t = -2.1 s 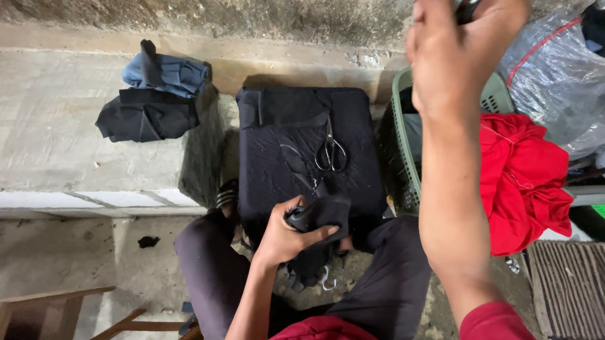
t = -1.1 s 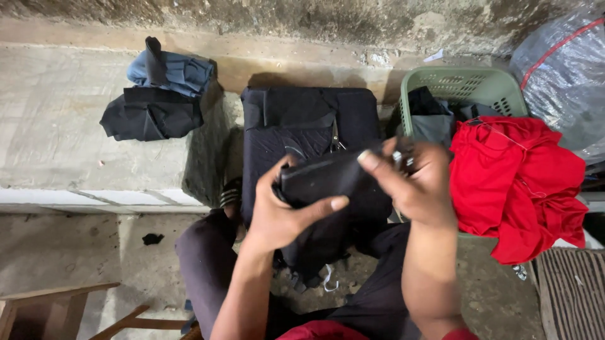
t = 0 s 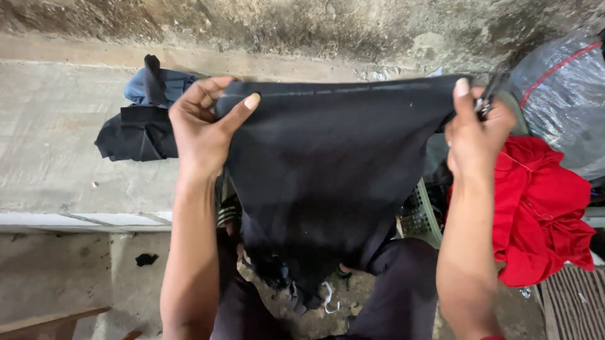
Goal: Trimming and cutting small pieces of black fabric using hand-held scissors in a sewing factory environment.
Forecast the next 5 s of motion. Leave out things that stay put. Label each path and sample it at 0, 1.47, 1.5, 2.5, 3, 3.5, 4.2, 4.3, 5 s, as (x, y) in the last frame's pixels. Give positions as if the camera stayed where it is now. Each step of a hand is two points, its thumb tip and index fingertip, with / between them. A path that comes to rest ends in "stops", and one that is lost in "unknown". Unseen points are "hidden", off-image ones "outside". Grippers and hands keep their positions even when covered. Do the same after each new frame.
black fabric piece with chalk line: (326, 156) (310, 179) (310, 179) (311, 170) (312, 170) (306, 182) (308, 196) (309, 195) (311, 192)
small metal thread snips: (489, 97) (315, 157) (315, 157) (353, 134) (412, 129) (415, 134) (358, 135) (368, 132) (350, 158)
left hand: (253, 99)/(234, 80) (287, 160)/(283, 137) (287, 159)/(284, 137) (293, 168)/(287, 173) (271, 167)/(268, 166) (257, 173)/(248, 169) (329, 171)/(321, 160) (329, 169)/(323, 162) (329, 176)/(329, 161)
right hand: (463, 83)/(466, 100) (296, 165)/(301, 163) (297, 165)/(302, 164) (334, 133)/(332, 142) (394, 118)/(391, 124) (397, 122)/(396, 128) (341, 135)/(339, 142) (351, 130)/(347, 137) (336, 173)/(337, 174)

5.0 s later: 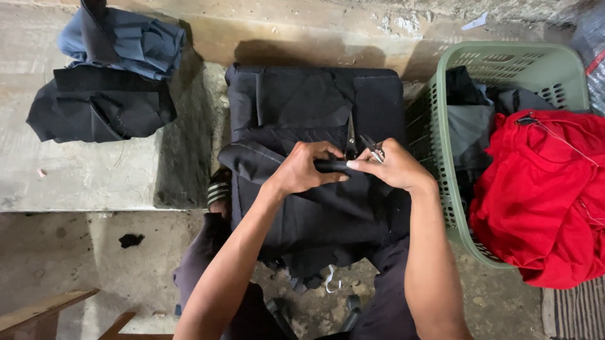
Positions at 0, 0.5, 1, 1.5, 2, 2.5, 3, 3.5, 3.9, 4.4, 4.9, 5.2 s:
black fabric piece with chalk line: (321, 194) (322, 194) (324, 195) (325, 194) (324, 197) (322, 197) (324, 198) (335, 196) (335, 197) (335, 208) (336, 208) (334, 202)
small metal thread snips: (372, 149) (398, 133) (418, 126) (417, 129) (357, 144) (373, 135) (406, 128) (389, 132) (387, 132) (406, 126) (438, 122) (415, 124)
left hand: (346, 177)/(346, 156) (339, 164)/(318, 163) (341, 162)/(329, 153) (341, 165)/(342, 133) (339, 171)/(336, 107) (346, 176)/(348, 125) (341, 176)/(349, 148) (356, 163)/(325, 148) (356, 156)/(350, 161) (366, 183)/(365, 185) (367, 184)/(367, 183) (364, 176)/(364, 173)
right hand: (354, 168)/(354, 168) (377, 134)/(380, 151) (386, 130)/(391, 141) (388, 131)/(385, 138) (321, 169)/(355, 165) (334, 151)/(368, 155) (361, 128)/(395, 147) (349, 134)/(378, 151) (349, 135)/(378, 150) (368, 124)/(394, 147) (397, 116)/(419, 138) (380, 125)/(401, 115)

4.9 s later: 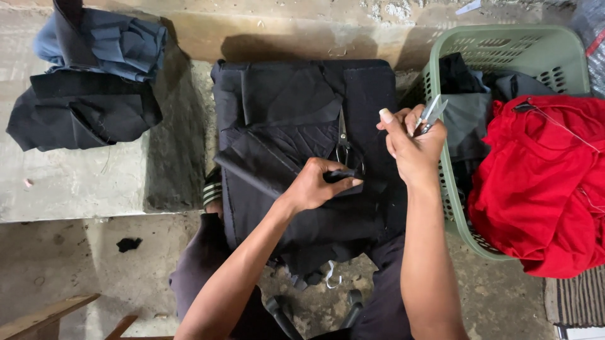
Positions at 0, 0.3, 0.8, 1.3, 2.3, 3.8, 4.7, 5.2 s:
black fabric piece with chalk line: (326, 208) (324, 202) (323, 197) (320, 196) (322, 196) (316, 191) (326, 175) (313, 171)
small metal thread snips: (428, 115) (405, 117) (352, 150) (365, 133) (451, 116) (363, 135) (432, 127) (444, 136)
left hand: (357, 182)/(358, 181) (354, 175)/(353, 171) (347, 168)/(336, 176) (340, 168)/(326, 175) (342, 173)/(326, 181) (335, 162)/(315, 179) (305, 162)/(286, 172) (295, 138)/(284, 152)
right hand: (386, 110)/(409, 133) (369, 120)/(392, 108) (323, 165)/(325, 153) (335, 139)/(336, 143) (428, 101)/(424, 111) (338, 129)/(342, 147) (405, 120)/(400, 127) (410, 132)/(435, 120)

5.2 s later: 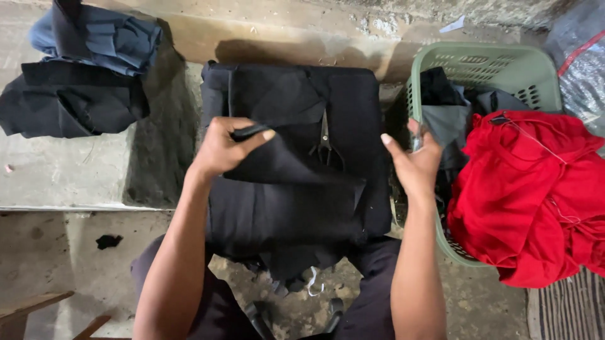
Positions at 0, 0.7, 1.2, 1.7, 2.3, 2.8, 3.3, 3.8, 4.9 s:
black fabric piece with chalk line: (288, 165) (298, 189) (286, 166) (269, 170) (266, 182) (274, 182) (283, 185) (277, 168) (291, 201)
small metal thread snips: (417, 140) (350, 155) (390, 137) (332, 147) (306, 146) (312, 140) (347, 125) (368, 123) (382, 128)
left hand: (272, 133)/(260, 145) (307, 178)/(292, 177) (240, 154)/(228, 162) (241, 139)/(248, 143) (249, 147)/(252, 138) (262, 152)/(265, 143) (270, 175)/(259, 159) (255, 149)/(256, 153) (309, 188)/(290, 189)
right hand: (385, 135)/(410, 124) (327, 172)/(331, 165) (359, 143)/(366, 141) (303, 162)/(302, 141) (273, 160)/(282, 146) (279, 143)/(284, 142) (320, 119)/(318, 128) (340, 113)/(336, 122) (350, 118)/(348, 127)

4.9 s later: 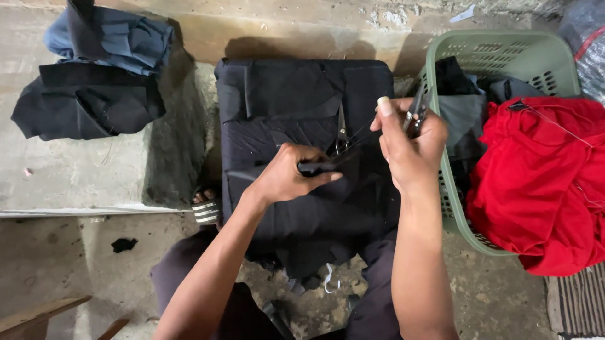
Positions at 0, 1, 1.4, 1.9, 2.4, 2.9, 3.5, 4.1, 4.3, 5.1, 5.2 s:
black fabric piece with chalk line: (321, 191) (317, 193) (306, 181) (309, 186) (304, 180) (308, 174) (306, 175) (321, 192) (317, 181) (311, 171) (310, 171)
small metal thread snips: (416, 111) (514, 111) (485, 108) (339, 142) (358, 142) (362, 127) (384, 111) (395, 109) (421, 113) (349, 128) (358, 123)
left hand: (339, 177)/(319, 179) (312, 179)/(303, 176) (289, 155)/(283, 164) (304, 161)/(317, 165) (320, 169)/(317, 156) (328, 176)/(290, 170) (331, 182)/(295, 171) (339, 202)/(342, 186) (337, 188)/(336, 168) (333, 175)/(323, 134) (335, 174)/(327, 139)
right hand: (383, 102)/(380, 112) (485, 88)/(469, 106) (454, 92)/(454, 106) (310, 167)/(306, 145) (326, 167)/(332, 162) (335, 136)/(326, 137) (359, 109)/(356, 123) (368, 105)/(369, 120) (395, 97)/(396, 111) (316, 127)/(319, 136) (326, 117)/(324, 130)

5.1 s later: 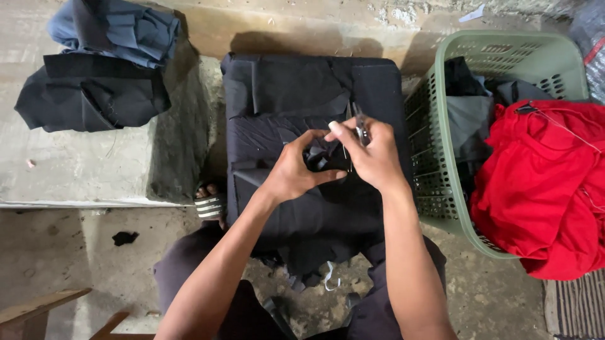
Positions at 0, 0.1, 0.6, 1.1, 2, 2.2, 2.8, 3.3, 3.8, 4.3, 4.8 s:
black fabric piece with chalk line: (320, 170) (319, 170) (325, 175) (329, 184) (313, 176) (316, 169) (324, 158) (331, 156) (319, 157) (309, 146) (309, 140)
small metal thread snips: (360, 127) (370, 123) (432, 106) (484, 108) (580, 134) (521, 120) (382, 122) (470, 118) (479, 116) (485, 115) (486, 116)
left hand: (343, 175)/(333, 133) (344, 174)/(337, 138) (341, 185)/(333, 161) (336, 185)/(333, 167) (318, 163)/(295, 167) (329, 152)/(285, 154) (319, 140)/(299, 157) (269, 150)/(263, 154) (247, 169)/(245, 132) (215, 140)/(196, 113) (195, 118)/(178, 100)
right hand: (327, 126)/(329, 135) (338, 116)/(335, 129) (410, 96)/(403, 108) (461, 92)/(450, 105) (558, 103)/(537, 133) (490, 115)/(501, 104) (351, 128)/(362, 136) (433, 115)/(448, 125) (445, 112)/(458, 127) (450, 108)/(460, 126) (451, 109)/(462, 125)

